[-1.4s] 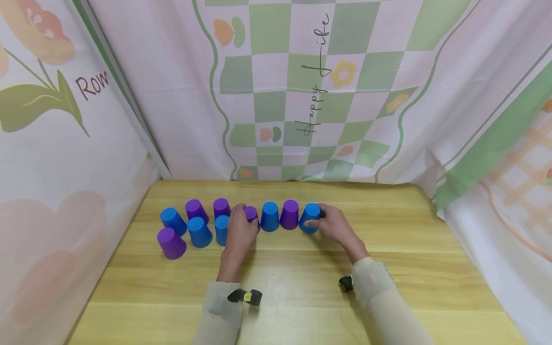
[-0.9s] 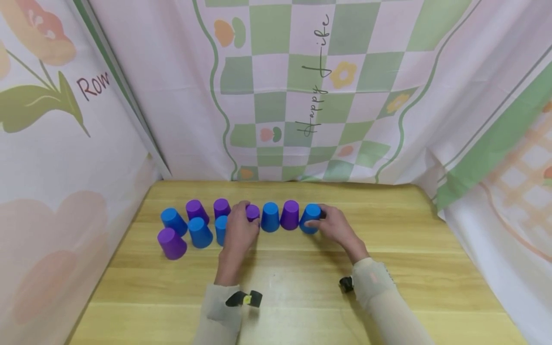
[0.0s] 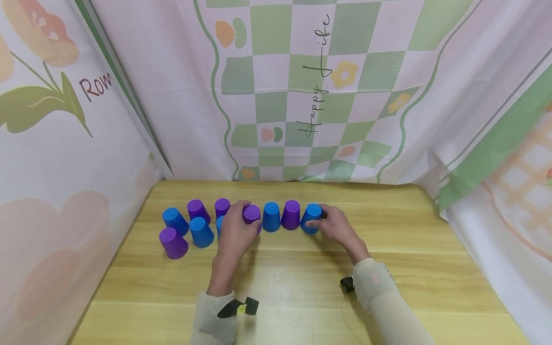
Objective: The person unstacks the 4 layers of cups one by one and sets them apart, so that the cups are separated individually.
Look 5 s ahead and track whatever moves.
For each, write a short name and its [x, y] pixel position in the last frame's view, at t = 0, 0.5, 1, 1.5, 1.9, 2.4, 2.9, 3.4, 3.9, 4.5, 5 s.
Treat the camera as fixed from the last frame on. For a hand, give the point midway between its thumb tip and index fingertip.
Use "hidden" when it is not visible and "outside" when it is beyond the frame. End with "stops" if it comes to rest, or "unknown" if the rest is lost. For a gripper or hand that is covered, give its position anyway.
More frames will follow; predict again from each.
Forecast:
purple plastic cup: [252, 217] [250, 220] [245, 225] [240, 235] [232, 245] [210, 252] [185, 260] [179, 261] stops
left hand: [266, 211] [263, 215] [258, 221] [252, 229] [246, 238] [223, 244] [198, 252] [191, 254] [188, 255] [186, 248] [193, 234]

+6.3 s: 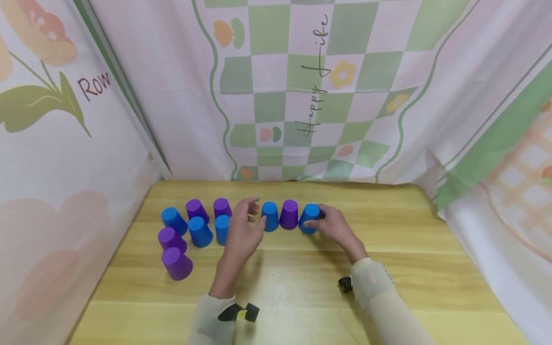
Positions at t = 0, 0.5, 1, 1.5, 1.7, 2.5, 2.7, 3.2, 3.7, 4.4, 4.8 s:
blue plastic cup: [270, 216] [270, 216] [272, 212] [271, 213] [270, 213] [269, 213] [269, 214] [269, 215] [268, 217] [267, 220] [263, 225]
left hand: [275, 208] [278, 206] [286, 205] [284, 208] [283, 208] [283, 208] [283, 209] [283, 211] [283, 213] [282, 215] [278, 219]

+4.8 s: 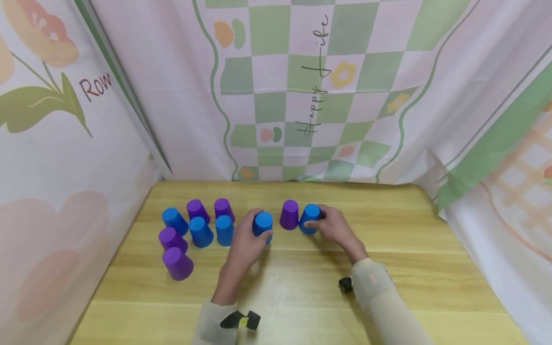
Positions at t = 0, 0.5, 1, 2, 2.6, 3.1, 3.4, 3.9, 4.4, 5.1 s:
blue plastic cup: [263, 225] [256, 230] [246, 235] [212, 246] [204, 247] [205, 249] stops
left hand: [278, 219] [271, 224] [262, 228] [228, 240] [217, 241] [218, 244] [218, 244] [219, 242] [217, 236] [222, 221]

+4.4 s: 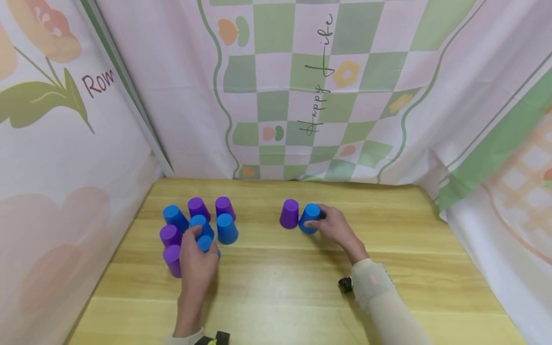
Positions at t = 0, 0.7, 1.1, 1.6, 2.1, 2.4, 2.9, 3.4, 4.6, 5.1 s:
left hand: [218, 234] [223, 219] [242, 218] [272, 218] [284, 213] [290, 209] [296, 206] stops

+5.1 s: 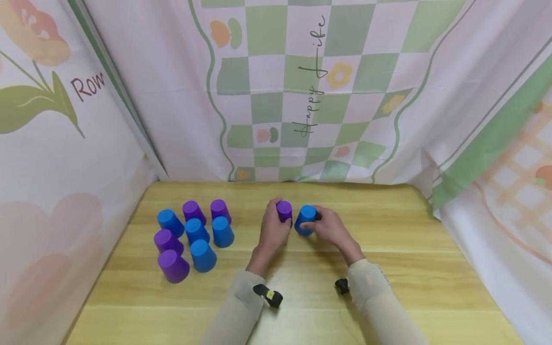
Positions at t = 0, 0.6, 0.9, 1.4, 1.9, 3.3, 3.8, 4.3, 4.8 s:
purple plastic cup: [284, 212] [282, 215] [280, 218] [275, 220] [272, 224] [257, 245] [239, 251] [233, 251] [232, 253]
left hand: [296, 209] [294, 213] [292, 215] [288, 216] [286, 220] [271, 245] [253, 248] [245, 247] [242, 249]

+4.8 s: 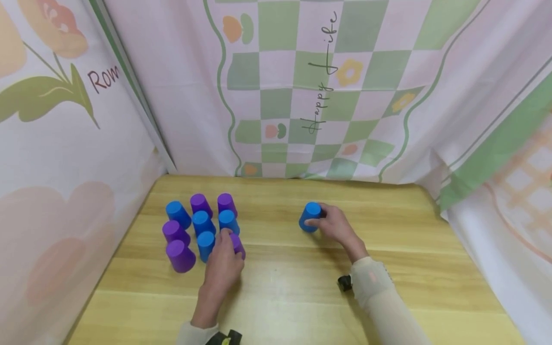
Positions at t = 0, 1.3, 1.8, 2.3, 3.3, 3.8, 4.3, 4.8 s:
blue plastic cup: [310, 217] [310, 217] [313, 213] [313, 213] [301, 213] [294, 216] [286, 223] [273, 242]
left hand: [247, 243] [310, 207] [323, 206] [325, 211] [313, 210] [308, 213] [300, 220] [287, 241]
right hand: [320, 214] [337, 213] [349, 209] [350, 208] [343, 210] [342, 210] [340, 211] [338, 212]

